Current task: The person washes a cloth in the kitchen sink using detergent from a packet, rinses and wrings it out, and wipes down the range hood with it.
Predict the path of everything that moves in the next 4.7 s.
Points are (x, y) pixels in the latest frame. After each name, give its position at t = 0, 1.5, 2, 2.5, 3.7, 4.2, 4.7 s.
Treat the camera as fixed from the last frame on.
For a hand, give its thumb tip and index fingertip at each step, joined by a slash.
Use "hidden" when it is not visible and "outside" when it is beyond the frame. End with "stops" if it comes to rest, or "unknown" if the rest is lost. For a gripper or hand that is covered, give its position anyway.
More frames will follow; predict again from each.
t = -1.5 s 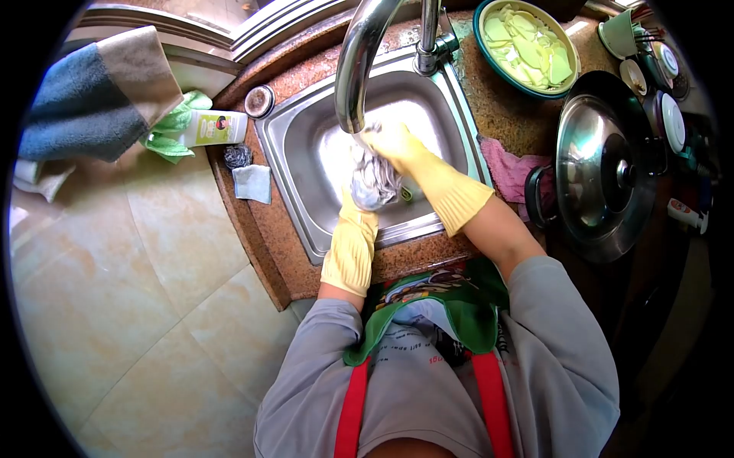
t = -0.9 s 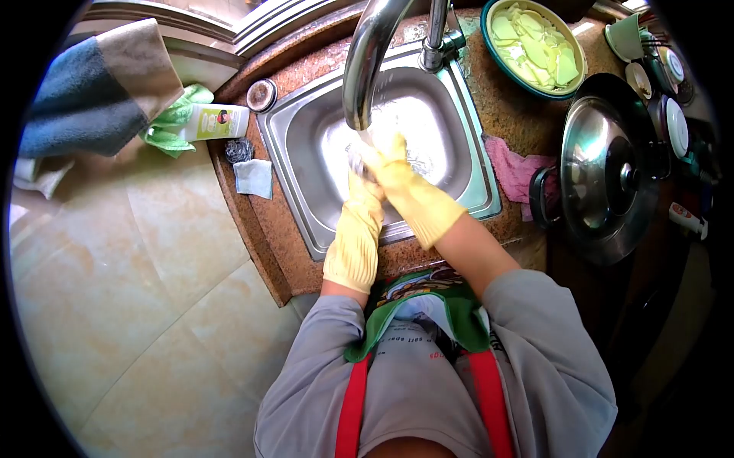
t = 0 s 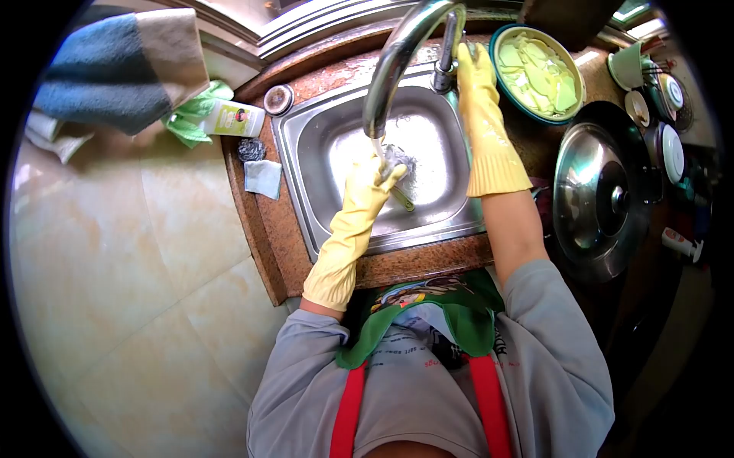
grey-white cleaning cloth: (393, 164) (386, 165) (372, 165) (380, 193) (391, 192) (395, 194) hidden
left hand: (404, 171)/(389, 155) (367, 144)/(371, 146) (332, 164)/(340, 159) (363, 165)/(394, 166) (409, 200)/(411, 203) (413, 198)/(416, 200) (413, 184)/(412, 180)
right hand: (461, 46)/(478, 47) (461, 41)/(461, 35) (399, 174)/(395, 155) (377, 206)/(362, 177) (380, 175)/(376, 174) (368, 181)/(370, 182) (383, 171)/(386, 166)

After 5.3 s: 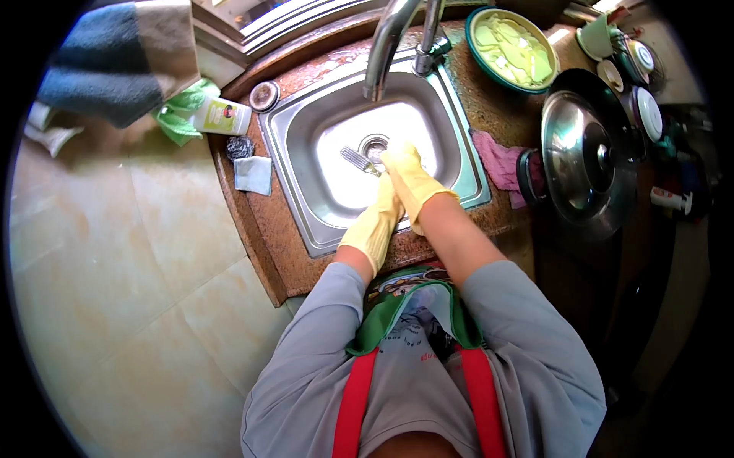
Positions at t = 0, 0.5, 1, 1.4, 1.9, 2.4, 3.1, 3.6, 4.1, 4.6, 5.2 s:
grey-white cleaning cloth: hidden (377, 188) (593, 281) (633, 335) (671, 362) (687, 332) hidden hidden hidden hidden (697, 321)
left hand: (411, 175)/(405, 170) (392, 212)/(377, 180) (592, 279)/(592, 252) (649, 320)/(648, 318) (687, 358)/(680, 358) unknown
right hand: (381, 156)/(390, 155) (391, 207)/(374, 183) (597, 294)/(611, 263) (624, 346)/(631, 331) (641, 359)/(648, 349) (679, 337)/(682, 328) unknown

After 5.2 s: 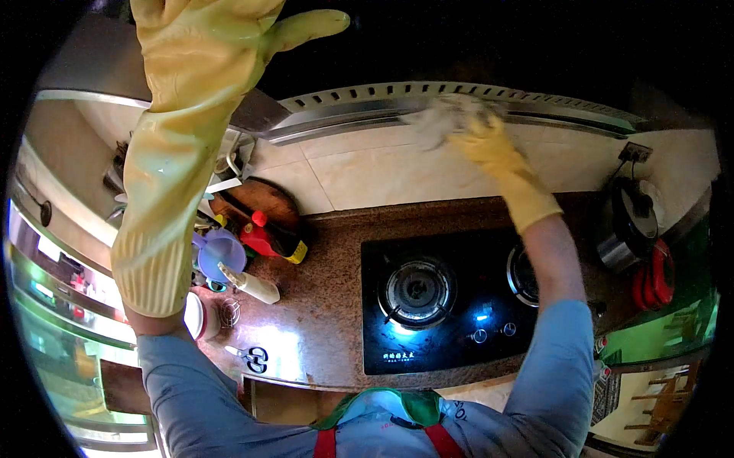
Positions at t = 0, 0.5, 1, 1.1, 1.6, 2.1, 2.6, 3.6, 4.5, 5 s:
grey-white cleaning cloth: (450, 118) (518, 182) (269, 128) (300, 149) (290, 151) (196, 115) (192, 91) (267, 138) (296, 129) (473, 117)
left hand: (339, 1)/outside (237, 199)/(199, 145) (253, 329)/(239, 308) (241, 330)/(228, 310) (237, 328)/(227, 311) (243, 335)/(233, 319) (249, 341)/(239, 326) (291, 366)/(290, 352) (299, 323)/(302, 308) (364, 132)/(378, 139)
right hand: (461, 137)/(444, 117) (509, 187)/(512, 158) (271, 165)/(266, 149) (290, 177)/(287, 163) (284, 177)/(282, 166) (187, 144)/(175, 126) (172, 117)/(171, 82) (278, 167)/(256, 156) (307, 160)/(300, 153) (481, 141)/(472, 137)

